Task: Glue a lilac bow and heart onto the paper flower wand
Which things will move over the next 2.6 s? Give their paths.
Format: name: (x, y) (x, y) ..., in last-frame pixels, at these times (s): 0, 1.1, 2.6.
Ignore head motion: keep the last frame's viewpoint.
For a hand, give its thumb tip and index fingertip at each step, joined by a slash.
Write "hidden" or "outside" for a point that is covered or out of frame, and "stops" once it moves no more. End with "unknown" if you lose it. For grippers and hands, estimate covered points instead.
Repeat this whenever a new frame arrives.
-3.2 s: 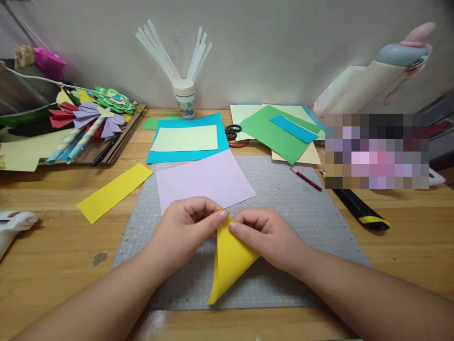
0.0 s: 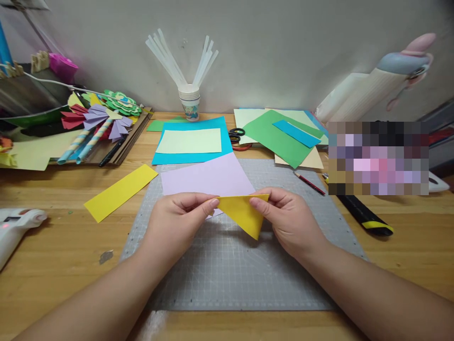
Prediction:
folded yellow paper triangle: (245, 212) (246, 213) (240, 229)
left hand: (221, 202)/(220, 205) (221, 202)/(221, 207) (229, 217)/(224, 228)
right hand: (250, 199)/(247, 201) (251, 200)/(249, 199) (245, 211)/(247, 214)

